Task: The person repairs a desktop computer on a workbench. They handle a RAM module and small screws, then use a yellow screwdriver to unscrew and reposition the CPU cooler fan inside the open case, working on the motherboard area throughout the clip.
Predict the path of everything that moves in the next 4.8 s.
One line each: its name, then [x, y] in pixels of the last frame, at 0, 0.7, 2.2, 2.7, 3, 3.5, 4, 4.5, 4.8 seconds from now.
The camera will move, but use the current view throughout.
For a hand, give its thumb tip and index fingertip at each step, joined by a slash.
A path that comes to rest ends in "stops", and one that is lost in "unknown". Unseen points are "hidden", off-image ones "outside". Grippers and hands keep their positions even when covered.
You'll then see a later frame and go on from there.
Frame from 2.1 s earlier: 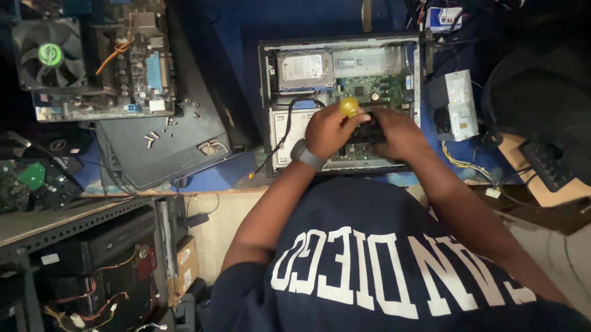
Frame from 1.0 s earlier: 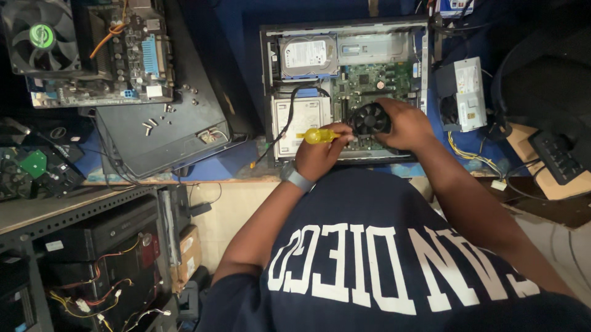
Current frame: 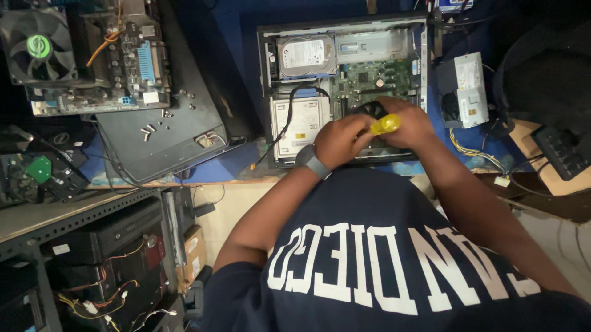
yellow screwdriver: [381, 126] [381, 136] [278, 158] [293, 154] [293, 153] [280, 160] [286, 174] [350, 157] [389, 143]
left hand: [372, 135]/[366, 128] [373, 141]/[370, 128] [323, 138]/[312, 142] [340, 142]/[331, 144] [333, 142]/[326, 137] [313, 143]/[309, 136] [323, 157]/[318, 148] [369, 145]/[366, 135] [372, 154]/[375, 133]
right hand: [378, 130]/[377, 100] [376, 129]/[378, 99] outside unknown

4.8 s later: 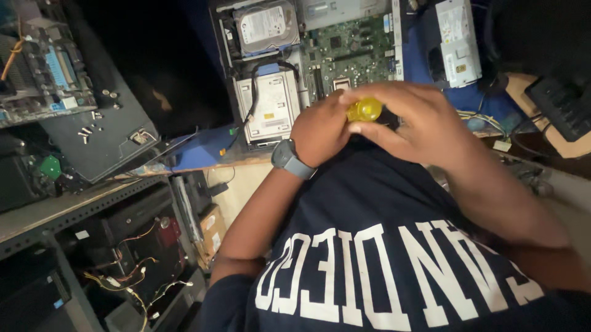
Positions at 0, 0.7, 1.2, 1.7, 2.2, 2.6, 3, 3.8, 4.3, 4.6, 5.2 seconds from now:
yellow screwdriver: [363, 111] [345, 108] [345, 106] [339, 114] [333, 121] [327, 131] [337, 133] [322, 121] [317, 132] [323, 135] [326, 136]
left hand: [353, 124]/[354, 99] [335, 124]/[338, 114] [335, 123]/[339, 113] [332, 125]/[333, 117] [332, 127]/[330, 121] [335, 136]/[333, 124] [335, 137]/[335, 128] [330, 130]/[329, 115] [331, 132]/[326, 118] [330, 132]/[330, 120] [325, 136]/[334, 120]
right hand: [355, 131]/[353, 97] [338, 126]/[337, 102] [339, 122]/[337, 102] [336, 128]/[329, 110] [325, 118]/[328, 127] [320, 137]/[352, 141] [317, 145]/[328, 138] [320, 138]/[323, 114] [324, 146]/[307, 124] [330, 149]/[320, 127] [334, 144]/[315, 132]

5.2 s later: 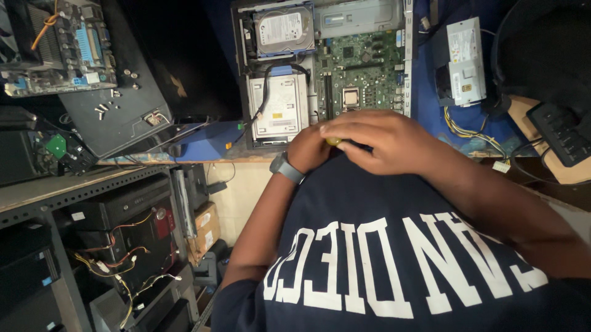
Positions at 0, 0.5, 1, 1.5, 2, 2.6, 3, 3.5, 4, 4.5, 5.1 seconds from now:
yellow screwdriver: [332, 140] [325, 145] [290, 166] [261, 180] [258, 185] [254, 190] [260, 171] [272, 149] [381, 128] [438, 133] [430, 135]
small metal screw: hidden hidden hidden hidden [304, 59] [147, 91] hidden hidden hidden hidden hidden
left hand: [331, 142]/[340, 127] [333, 142]/[337, 131] [324, 146]/[322, 140] [294, 154]/[290, 150] [286, 166]/[280, 162] [278, 171]/[273, 165] [289, 157]/[287, 152] [314, 143]/[314, 139] [372, 137]/[371, 132] [410, 139]/[412, 128] [403, 137]/[403, 131]
right hand: [341, 147]/[323, 132] [379, 118]/[370, 94] [362, 125]/[358, 119] [354, 128]/[354, 125] [307, 62]/[308, 59] [149, 92]/[151, 84] outside outside [359, 148]/[358, 101] [421, 136]/[431, 113] [420, 135]/[426, 115]

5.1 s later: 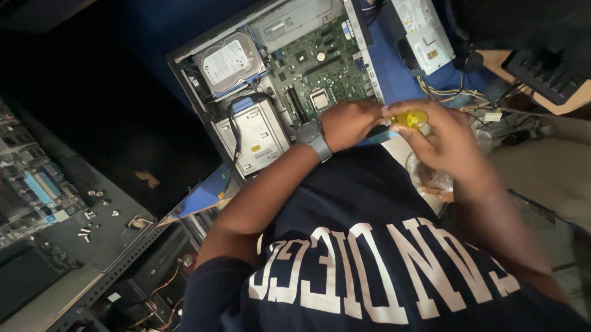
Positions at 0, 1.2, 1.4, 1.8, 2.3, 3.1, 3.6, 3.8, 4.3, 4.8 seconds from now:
yellow screwdriver: [408, 119] [410, 126] [402, 128] [395, 126] [398, 121] [389, 119] [389, 114] [394, 111] [394, 111] [388, 114]
left hand: [383, 123]/[381, 117] [386, 126]/[384, 117] [386, 127]/[385, 115] [388, 131]/[391, 116] [388, 123]/[392, 116] [384, 125]/[388, 117] [378, 122]/[386, 113] [379, 118]/[377, 107] [376, 116]/[376, 104] [378, 120]/[379, 110]
right hand: [397, 128]/[396, 108] [399, 137]/[399, 115] [390, 146]/[393, 121] [408, 126]/[404, 138] [404, 129]/[414, 136] [392, 119]/[407, 139] [381, 126]/[403, 136] [393, 133]/[402, 117] [389, 128]/[400, 114] [431, 98]/[397, 99]

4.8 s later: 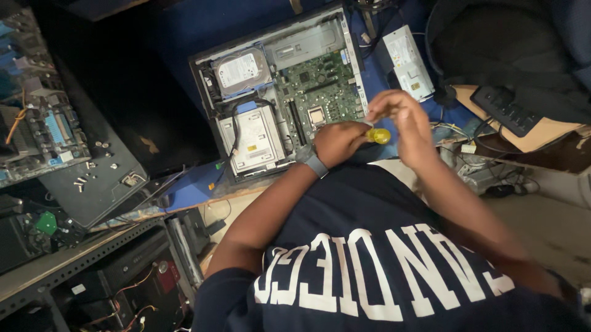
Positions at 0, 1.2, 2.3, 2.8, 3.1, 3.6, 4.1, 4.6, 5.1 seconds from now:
yellow screwdriver: [375, 136] [300, 167] [243, 218] [241, 183] [267, 105] [293, 51] [294, 58] stops
small metal screw: hidden [354, 139] [129, 156] hidden hidden hidden hidden hidden hidden
left hand: [366, 140]/[368, 131] [333, 160]/[324, 151] [265, 199]/[253, 197] [259, 172]/[255, 163] [275, 118]/[274, 104] [294, 79]/[292, 69] [294, 83]/[293, 73] [294, 83]/[294, 76] [296, 84]/[295, 77]
right hand: [405, 110]/[380, 112] [365, 133]/[355, 137] [136, 159]/[129, 152] [209, 176]/[182, 158] [241, 133]/[221, 104] [273, 67]/[270, 38] [277, 71]/[274, 44] stops

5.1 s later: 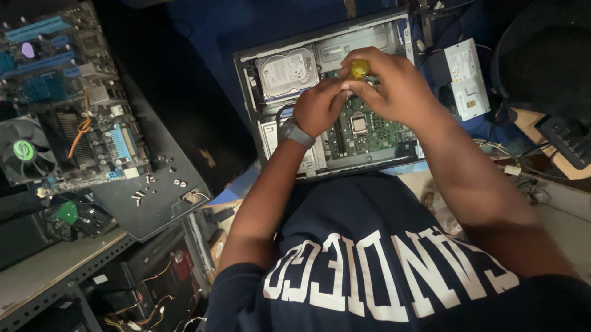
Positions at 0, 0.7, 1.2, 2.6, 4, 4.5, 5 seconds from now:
yellow screwdriver: [358, 69] [358, 72] [356, 86] [348, 73] [343, 88] [330, 101] [297, 183]
left hand: [349, 93]/[348, 86] [348, 93]/[347, 84] [348, 99]/[350, 95] [347, 91]/[344, 85] [347, 92]/[351, 85] [337, 103]/[342, 94] [326, 167]/[327, 159]
right hand: [346, 86]/[349, 60] [346, 87]/[346, 62] [363, 79]/[359, 82] [340, 90]/[346, 72] [350, 101]/[340, 86] [390, 108]/[384, 85] [364, 112]/[346, 124]

